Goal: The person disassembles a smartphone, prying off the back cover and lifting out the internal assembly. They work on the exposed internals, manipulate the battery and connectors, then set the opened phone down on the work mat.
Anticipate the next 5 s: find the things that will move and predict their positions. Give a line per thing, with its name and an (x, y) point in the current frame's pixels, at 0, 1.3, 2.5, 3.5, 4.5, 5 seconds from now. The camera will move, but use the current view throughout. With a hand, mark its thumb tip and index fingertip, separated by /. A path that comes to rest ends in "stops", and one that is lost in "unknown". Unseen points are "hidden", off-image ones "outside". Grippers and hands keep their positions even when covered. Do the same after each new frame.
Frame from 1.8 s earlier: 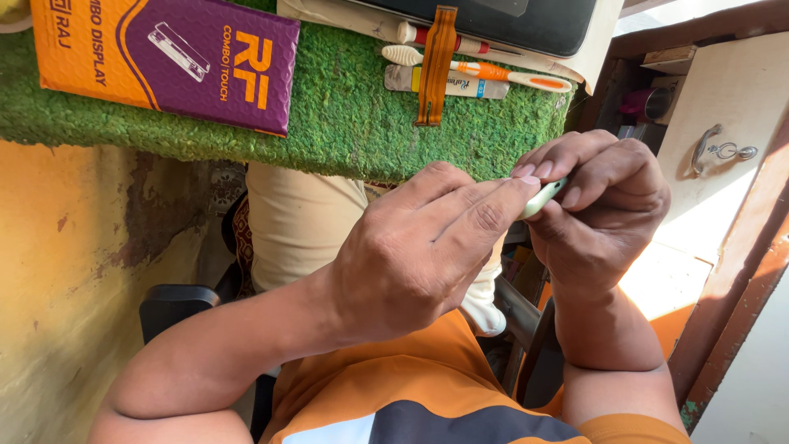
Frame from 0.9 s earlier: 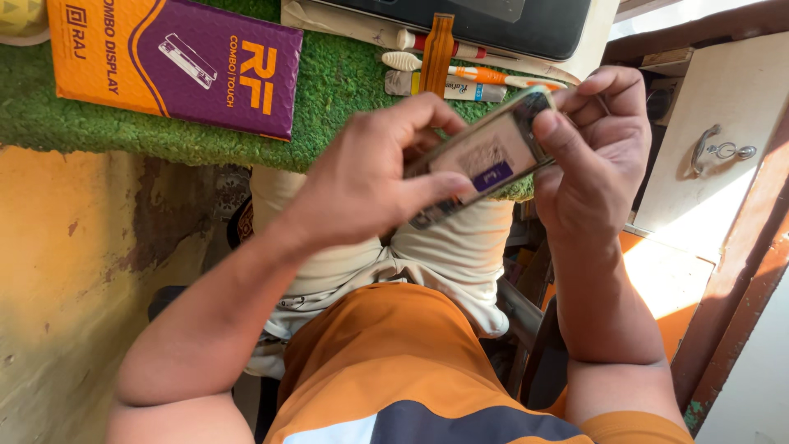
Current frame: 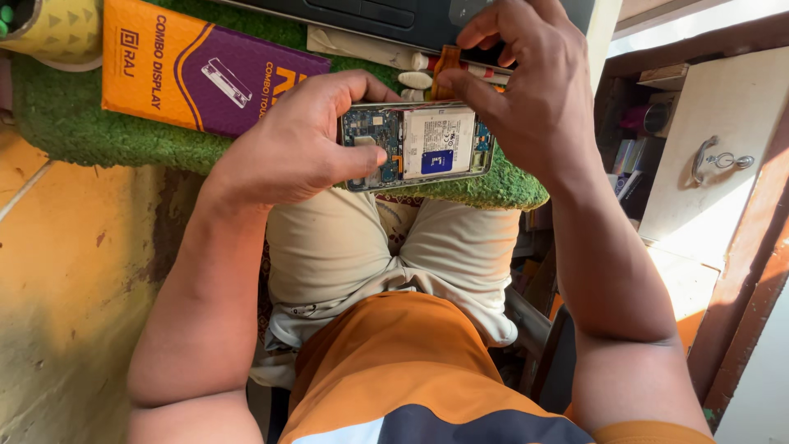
opened smartphone with pale green frame: (415, 146) (447, 146) (445, 156) (447, 162) stops
black and orange flex ribbon cable: (445, 70) hidden (473, 150) (465, 141) (469, 142) (470, 146)
left hand: (382, 153)/(399, 114) (408, 150)/(411, 107) (414, 152)/(439, 114) (434, 147)/(443, 122) (423, 133)/(438, 125) (427, 143)/(436, 127)
right hand: (462, 74)/(491, 49) (617, 436)/(649, 399) (478, 142)/(474, 129) (460, 146)/(463, 131) (456, 163)/(455, 128) (460, 168)/(460, 130)

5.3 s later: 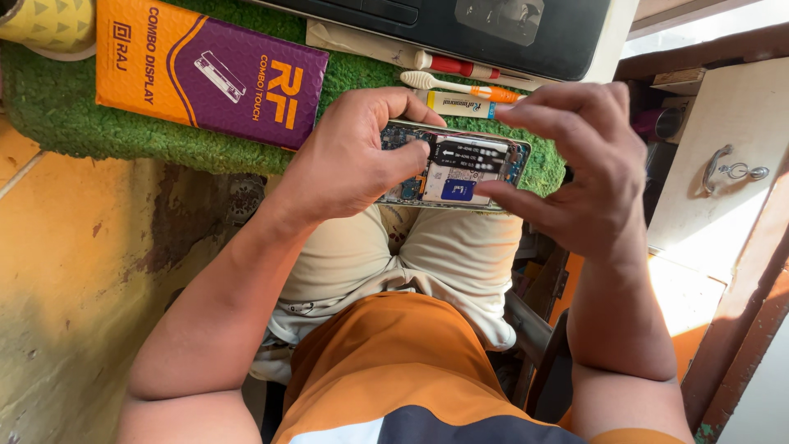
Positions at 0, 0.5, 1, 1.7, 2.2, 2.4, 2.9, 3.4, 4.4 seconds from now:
opened smartphone with pale green frame: (450, 166) (455, 165) (483, 160) (490, 166) (491, 167) (482, 162) (488, 163) (488, 165) (472, 210)
black and orange flex ribbon cable: (471, 154) (472, 152) (496, 143) (499, 152) (501, 150) (498, 142) (505, 144) (504, 149) (469, 202)
left hand: (421, 148)/(433, 136) (423, 139)/(441, 121) (444, 148)/(459, 135) (438, 175)/(459, 148) (427, 172)/(464, 146) (441, 168)/(472, 130) (448, 147)/(476, 120) (445, 155)/(468, 137) (468, 200)/(450, 196)
right hand: (479, 190)/(515, 122) (507, 207)/(524, 93) (540, 159)/(567, 81) (550, 162)/(569, 87) (549, 161)/(573, 88) (547, 163)/(577, 92) (542, 171)/(585, 100) (550, 172)/(591, 99) (529, 209)/(534, 134)

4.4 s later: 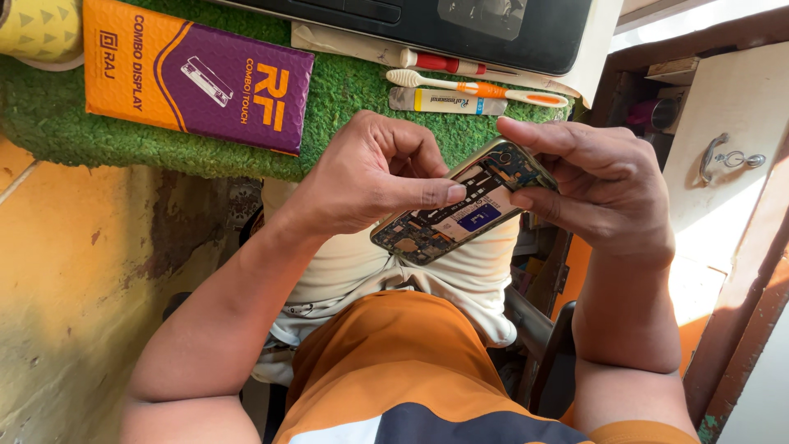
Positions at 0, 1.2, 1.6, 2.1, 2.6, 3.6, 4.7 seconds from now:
left hand: (457, 195)/(440, 191) (472, 193)/(434, 200) (473, 195)/(436, 197) (471, 198)/(431, 200) (462, 201)/(446, 195) (448, 195)/(434, 184) (447, 188)/(441, 184)
right hand: (519, 201)/(521, 127) (473, 183)/(476, 161) (479, 191)/(481, 172) (475, 192)/(476, 169) (476, 179)/(477, 160) (468, 182)/(470, 165) (469, 169)/(474, 138)

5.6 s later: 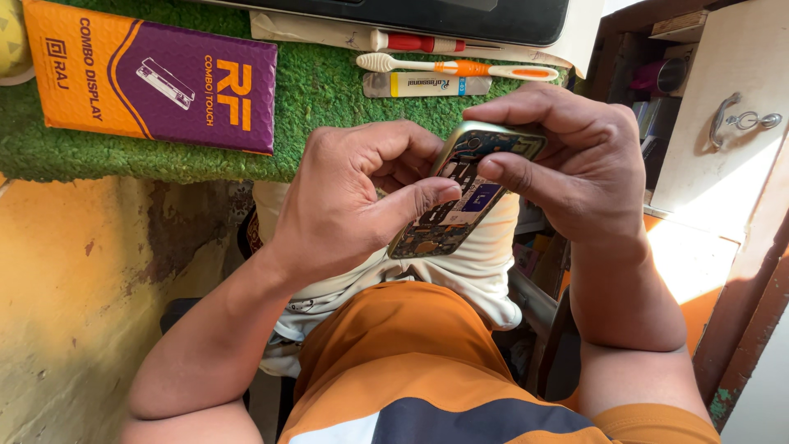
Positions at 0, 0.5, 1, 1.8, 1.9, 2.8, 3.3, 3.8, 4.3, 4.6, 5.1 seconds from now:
opened smartphone with pale green frame: (464, 192) (470, 191) (405, 249) (406, 259) (406, 259) (407, 261) (415, 226) (420, 250) stops
black and orange flex ribbon cable: (454, 185) (456, 187) (406, 220) (408, 234) (408, 235) (412, 237) (413, 198) (437, 230) stops
left hand: (454, 190)/(448, 175) (450, 186)/(448, 167) (434, 200)/(447, 170) (445, 219)/(448, 198) (446, 220)/(449, 199) (446, 223)/(446, 203) (421, 306)/(449, 184) (378, 293)/(439, 221) stops
right hand: (482, 165)/(483, 119) (483, 178)/(493, 122) (474, 217)/(476, 185) (478, 220)/(470, 210) (481, 217)/(470, 211) (485, 215)/(470, 217) (487, 188)/(483, 191) (500, 203)/(489, 201) (501, 206)/(487, 202) (497, 207)/(488, 205) (491, 215)/(488, 211)

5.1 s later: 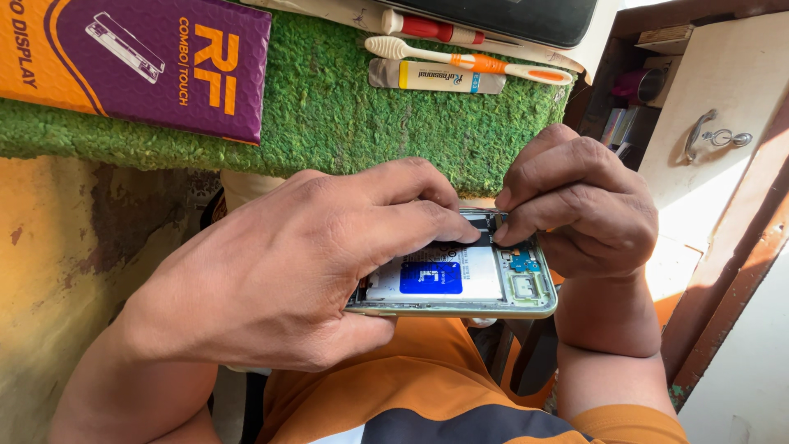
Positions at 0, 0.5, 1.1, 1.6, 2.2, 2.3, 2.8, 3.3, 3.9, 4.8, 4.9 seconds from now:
opened smartphone with pale green frame: (429, 266) (432, 265) (428, 281) stops
black and orange flex ribbon cable: (444, 245) (445, 246) (449, 264) (446, 265) (451, 269) (451, 268) (450, 270) stops
left hand: (384, 317)/(458, 234) (391, 318)/(464, 230) (385, 328)/(460, 250) (385, 328)/(455, 249) (399, 349)/(480, 237) (399, 346)/(483, 238) (398, 344)/(480, 248) (393, 342)/(468, 221) (394, 348)/(469, 254) stops
right hand: (504, 226)/(505, 223) (512, 216)/(510, 217) (520, 252)/(549, 220) (517, 266)/(547, 238) (525, 259)/(572, 223) (538, 266)/(579, 224) (542, 271)/(577, 207) (525, 266)/(560, 206) (529, 280)/(561, 206) (531, 283)/(568, 199) (530, 281)/(571, 195)

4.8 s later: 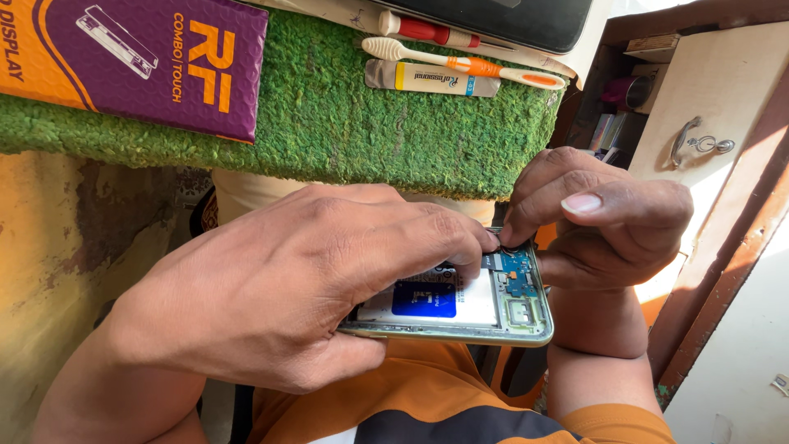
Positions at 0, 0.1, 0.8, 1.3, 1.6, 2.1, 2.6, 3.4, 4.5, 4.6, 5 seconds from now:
opened smartphone with pale green frame: (423, 287) (423, 287) (412, 298) (417, 303) (416, 308) (412, 305) (408, 308) (405, 304) (398, 53) (370, 66) (423, 104)
black and orange flex ribbon cable: (440, 274) (440, 274) (434, 284) hidden hidden hidden (465, 269) (460, 264) (462, 84) (421, 91) (446, 145)
left hand: (392, 347)/(468, 256) (391, 347)/(466, 258) (368, 352)/(463, 247) (374, 359)/(471, 251) (377, 363)/(474, 252) (367, 364)/(466, 253) (371, 371)/(453, 276) (357, 365)/(445, 276) (420, 107)/(375, 13) (410, 94)/(365, 32) (442, 139)/(411, 83)
right hand: (525, 284)/(563, 202) (524, 282)/(565, 197) (522, 273)/(560, 200) (515, 293)/(562, 230) (515, 276)/(582, 219) (515, 288)/(557, 223) (499, 248)/(557, 210) (497, 259)/(546, 229) (478, 152)/(510, 94) (449, 164)/(475, 107) (477, 119)/(466, 107)

